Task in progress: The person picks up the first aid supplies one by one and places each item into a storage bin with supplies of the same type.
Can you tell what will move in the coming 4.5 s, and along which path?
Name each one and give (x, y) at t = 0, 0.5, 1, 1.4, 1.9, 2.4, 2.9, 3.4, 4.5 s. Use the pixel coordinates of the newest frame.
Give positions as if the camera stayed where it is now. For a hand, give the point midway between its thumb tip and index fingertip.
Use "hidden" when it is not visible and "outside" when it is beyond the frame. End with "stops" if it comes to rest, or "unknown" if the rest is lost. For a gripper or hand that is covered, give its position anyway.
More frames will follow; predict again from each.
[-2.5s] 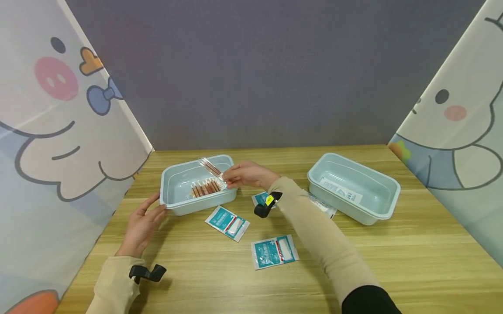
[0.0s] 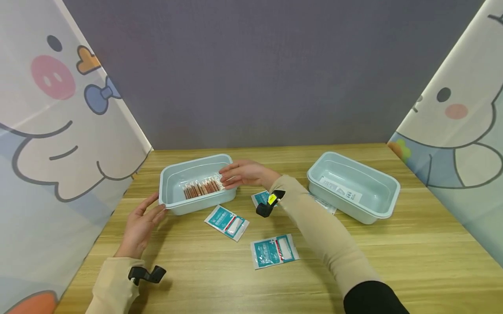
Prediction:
teal and white packet: (227, 222) (227, 222) (227, 222) (227, 222) (227, 222) (227, 222) (231, 224) (232, 226) (249, 217)
left hand: (154, 200) (152, 202) (152, 202) (173, 212) (193, 223) (202, 226) (209, 230) (208, 229) (227, 208)
right hand: (219, 175) (256, 174) (308, 169) (353, 172) (400, 183) (404, 196) (400, 200) stops

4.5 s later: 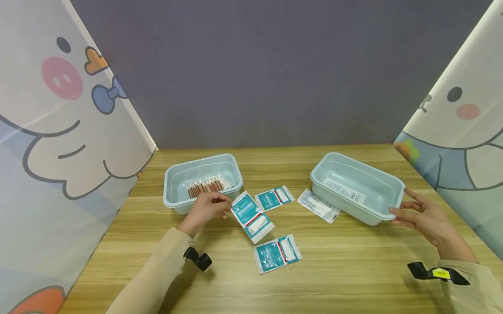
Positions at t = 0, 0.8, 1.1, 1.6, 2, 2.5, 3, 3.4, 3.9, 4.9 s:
teal and white packet: (252, 217) (295, 189) (311, 182) (333, 175) (344, 175) (336, 176) (331, 178) (337, 186) stops
left hand: (230, 208) (273, 181) (288, 174) (311, 168) (325, 167) (329, 170) (328, 170) (320, 165) (317, 164) (292, 201)

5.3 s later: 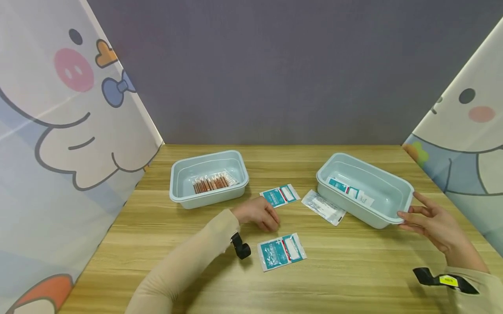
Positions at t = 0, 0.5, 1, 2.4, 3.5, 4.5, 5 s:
teal and white packet: (282, 252) (282, 252) (282, 251) (318, 196) (348, 170) (349, 190) (345, 184)
left hand: (279, 231) (276, 246) (277, 246) (308, 193) (345, 173) (357, 176) (355, 174)

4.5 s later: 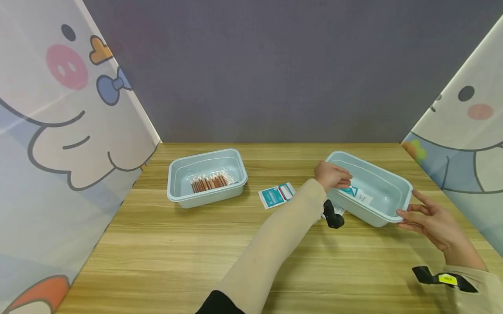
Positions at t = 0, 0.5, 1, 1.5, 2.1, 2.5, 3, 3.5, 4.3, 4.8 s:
teal and white packet: (277, 195) (277, 195) (277, 195) (277, 195) (277, 195) (283, 193) (283, 199) (283, 197) (293, 179) (305, 166)
left hand: (356, 175) (354, 173) (331, 170) (306, 169) (285, 180) (277, 187) (279, 194) (280, 189) (286, 172) (296, 160)

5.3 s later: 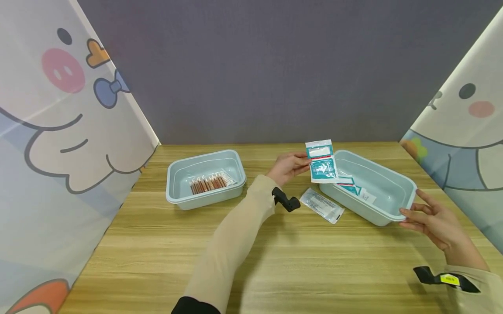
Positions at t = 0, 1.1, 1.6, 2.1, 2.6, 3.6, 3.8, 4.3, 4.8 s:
teal and white packet: (321, 161) (354, 173) (360, 174) (349, 184) stops
left hand: (312, 158) (347, 172) (355, 171) (354, 172) (355, 171) (327, 189) (319, 194) (311, 198) (307, 198)

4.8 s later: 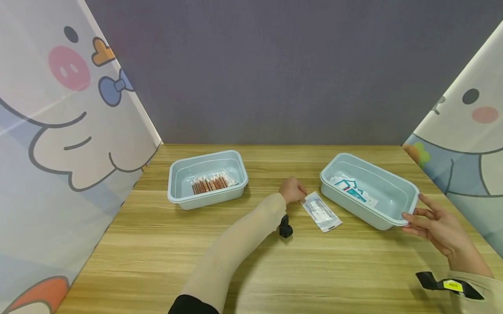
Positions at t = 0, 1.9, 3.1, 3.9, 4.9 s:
white printed packet: (321, 212) (335, 187) (360, 173) (344, 183) (342, 186)
left hand: (308, 201) (314, 180) (341, 171) (339, 172) (336, 182)

